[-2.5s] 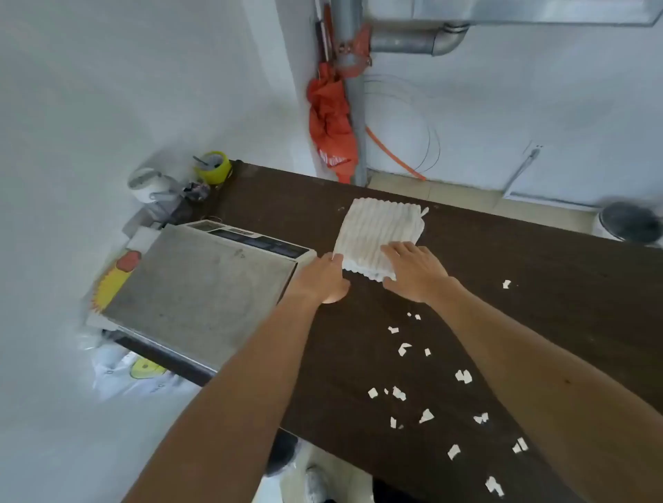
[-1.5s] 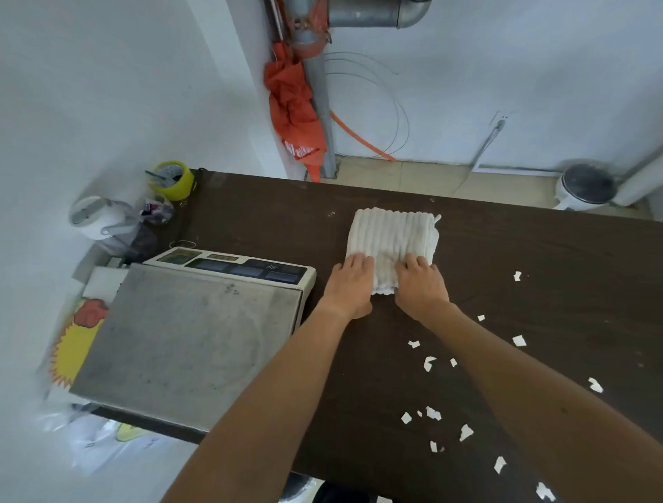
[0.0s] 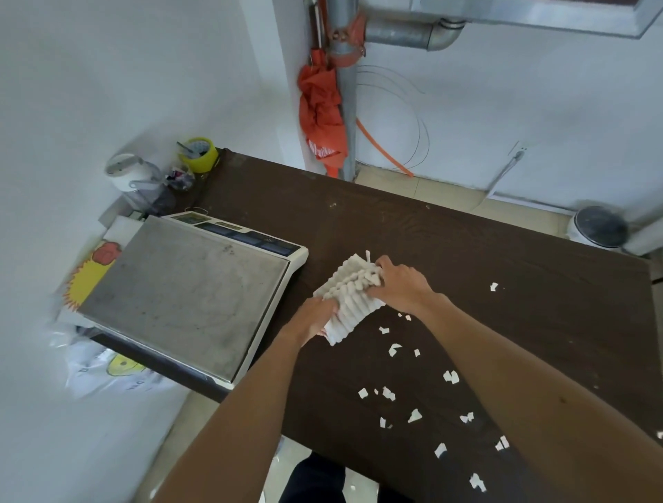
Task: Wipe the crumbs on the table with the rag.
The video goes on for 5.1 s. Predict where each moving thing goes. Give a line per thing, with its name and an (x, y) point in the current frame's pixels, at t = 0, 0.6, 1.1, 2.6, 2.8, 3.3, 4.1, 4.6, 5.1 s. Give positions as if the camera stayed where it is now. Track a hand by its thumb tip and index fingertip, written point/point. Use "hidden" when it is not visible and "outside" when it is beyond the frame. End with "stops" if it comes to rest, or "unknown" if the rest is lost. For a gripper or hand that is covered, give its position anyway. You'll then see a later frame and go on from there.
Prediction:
white textured rag: (348, 295) (350, 290) (348, 296) (288, 340) (289, 347) (288, 377) (340, 384) (410, 385) (439, 384)
white paper crumbs: (425, 392) (425, 392) (425, 392) (425, 392) (425, 392) (425, 392) (446, 399) (488, 419) (479, 428)
left hand: (333, 311)/(341, 313) (334, 299)/(327, 279) (360, 304)/(326, 290) (292, 370)/(277, 354) (293, 374)/(279, 356) (294, 390)/(266, 376) (355, 395)/(323, 379) (424, 396)/(391, 373) (443, 395)/(417, 377)
right hand: (370, 287)/(378, 267) (353, 274)/(364, 261) (362, 292)/(357, 264) (310, 357)/(277, 320) (308, 360)/(281, 334) (293, 366)/(280, 362) (348, 381)/(331, 371) (417, 380)/(396, 370) (452, 383)/(422, 368)

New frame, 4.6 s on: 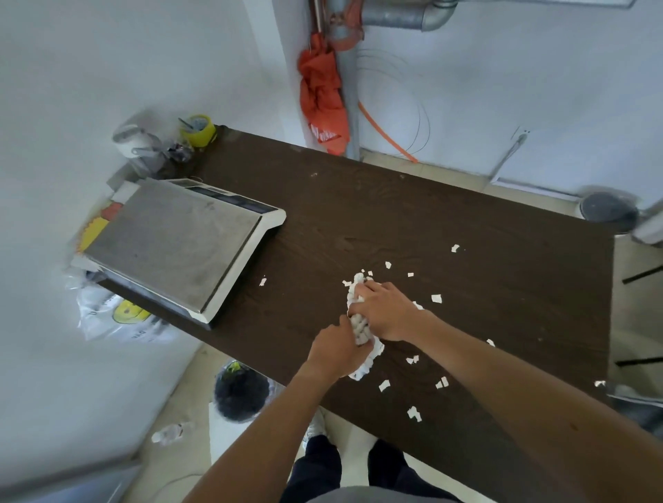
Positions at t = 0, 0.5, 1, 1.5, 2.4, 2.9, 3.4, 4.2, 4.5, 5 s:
white textured rag: (360, 327) (386, 326) (307, 301) (289, 300) (394, 282) (398, 292) (317, 276) (370, 247) (412, 264) (392, 262)
white paper crumbs: (414, 347) (409, 357) (395, 352) (395, 352) (411, 345) (414, 315) stops
left hand: (371, 336)/(347, 319) (388, 335)/(368, 321) (308, 307)/(293, 299) (292, 310)/(275, 305) (393, 310)/(381, 294) (404, 307)/(386, 300) (325, 287)/(310, 285) (372, 260)/(358, 250) (409, 281)/(398, 267) (396, 275)/(381, 266)
right hand: (366, 321)/(349, 314) (396, 325)/(372, 311) (317, 301)/(299, 290) (300, 303)/(277, 289) (397, 294)/(385, 278) (399, 289)/(390, 282) (325, 277)/(312, 266) (375, 248)/(365, 232) (418, 267)/(408, 250) (398, 261)/(385, 248)

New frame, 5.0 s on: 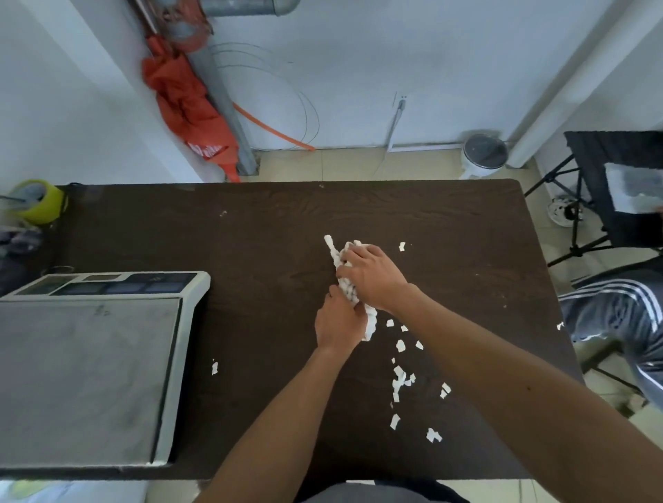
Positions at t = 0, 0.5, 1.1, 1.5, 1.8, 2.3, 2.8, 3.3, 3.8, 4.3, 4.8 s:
white textured rag: (350, 288) (278, 273) (359, 229) (405, 244) (413, 267) (413, 318) (413, 341) (471, 287) (497, 319) (459, 373) (477, 415)
white paper crumbs: (402, 371) (402, 371) (402, 371) (402, 371) (410, 343) (412, 362) (409, 380) (411, 377) (411, 377) (407, 376) (405, 374)
left hand: (360, 302)/(341, 296) (287, 282)/(269, 283) (355, 241)/(342, 230) (383, 251)/(387, 231) (391, 273)/(397, 250) (394, 327)/(399, 299) (394, 349)/(399, 324) (447, 289)/(456, 267) (475, 307)/(492, 297) (443, 354)/(465, 351) (462, 391)/(491, 392)
right hand: (356, 285)/(337, 275) (283, 266)/(265, 261) (374, 227)/(352, 215) (409, 256)/(409, 234) (415, 278)/(417, 259) (416, 329)/(420, 303) (417, 358)/(421, 327) (480, 305)/(485, 279) (501, 340)/(513, 317) (448, 386)/(475, 383) (462, 426)/(497, 423)

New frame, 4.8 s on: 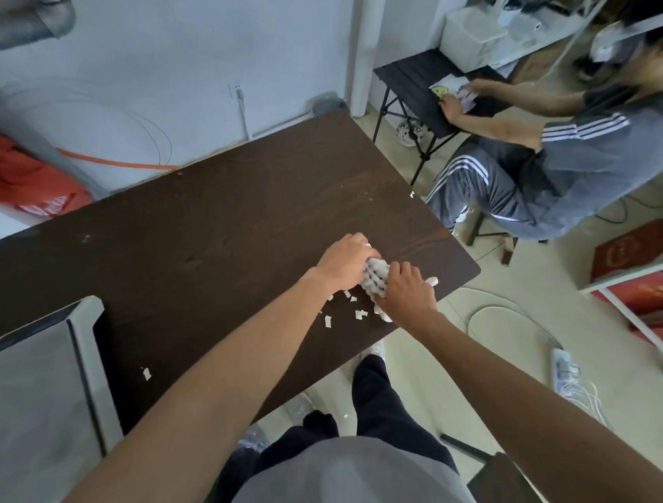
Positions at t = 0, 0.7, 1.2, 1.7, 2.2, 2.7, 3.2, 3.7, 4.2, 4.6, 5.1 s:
white textured rag: (376, 278) (343, 243) (245, 226) (156, 250) (118, 227) (147, 181) (221, 149) (291, 127) (330, 121) (349, 135) (360, 175)
left hand: (358, 267)/(378, 256) (325, 234)/(337, 219) (239, 236)/(221, 228) (169, 272)/(156, 279) (141, 256)/(119, 260) (162, 207)/(147, 205) (228, 172)/(217, 170) (300, 153)/(281, 144) (328, 146)/(320, 130) (340, 160)/(338, 139) (347, 187)/(351, 161)
right hand: (370, 292)/(392, 276) (342, 256)/(359, 239) (266, 222)/(232, 208) (167, 263)/(143, 253) (129, 248)/(104, 245) (163, 203)/(133, 191) (229, 168)/(208, 155) (296, 149)/(277, 132) (331, 144)/(325, 130) (349, 155)/(348, 140) (356, 184)/(365, 173)

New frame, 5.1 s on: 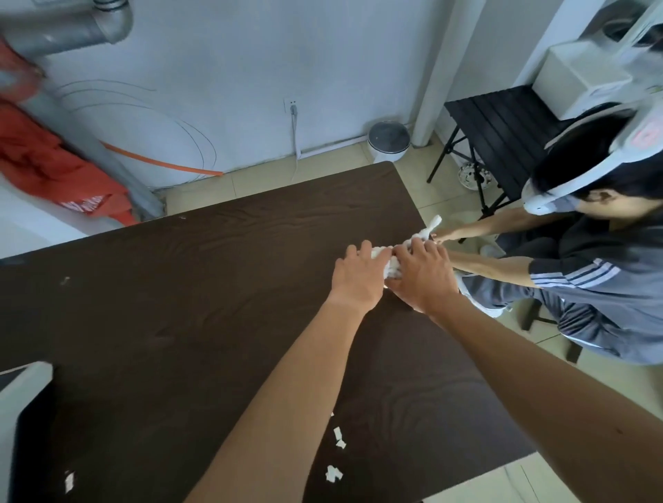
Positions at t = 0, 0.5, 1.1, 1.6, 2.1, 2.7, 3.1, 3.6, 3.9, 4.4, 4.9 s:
white textured rag: (393, 263) (392, 316) (363, 370) (342, 309) (316, 255) (390, 225) (425, 269) (463, 365) (466, 414) (382, 436) (479, 401)
left hand: (372, 277)/(385, 242) (366, 322)/(385, 290) (334, 368)/(358, 336) (318, 324)/(323, 285) (325, 278)/(303, 264) (378, 240)/(370, 211) (409, 281)/(404, 253) (436, 371)/(443, 339) (441, 405)/(459, 380) (373, 417)/(396, 403) (444, 386)/(469, 361)
right hand: (384, 277)/(401, 260) (379, 324)/(399, 309) (344, 375)/(368, 350) (357, 325)/(348, 289) (330, 258)/(302, 241) (405, 226)/(388, 203) (444, 275)/(425, 248) (484, 385)/(480, 351) (456, 427)/(488, 415) (370, 439)/(399, 441) (476, 414)/(508, 384)

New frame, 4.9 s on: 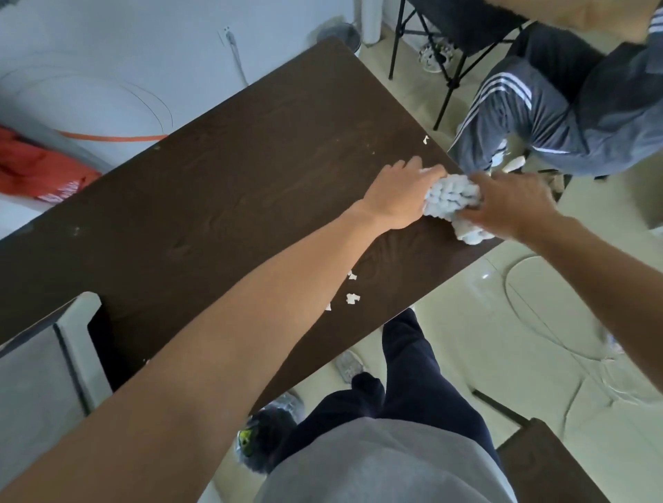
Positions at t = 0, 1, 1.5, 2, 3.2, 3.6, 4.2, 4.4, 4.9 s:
white textured rag: (452, 199) (372, 229) (328, 170) (200, 240) (279, 244) (217, 302) (186, 402) (217, 392) (285, 330)
white paper crumbs: (349, 282) (349, 282) (349, 282) (349, 282) (321, 261) (337, 291) stops
left hand: (420, 196)/(436, 170) (350, 212)/(369, 205) (303, 181)/(306, 156) (186, 261)/(173, 243) (285, 269)/(269, 273) (221, 328)/(202, 332) (213, 421)/(200, 433) (245, 408)/(231, 420) (312, 342)/(292, 352)
right hand: (452, 210)/(474, 181) (365, 240)/(391, 238) (341, 185)/(349, 158) (215, 241)/(204, 215) (293, 244)/(267, 235) (224, 301)/(202, 288) (194, 384)/(163, 397) (227, 371)/(191, 390) (290, 308)/(259, 328)

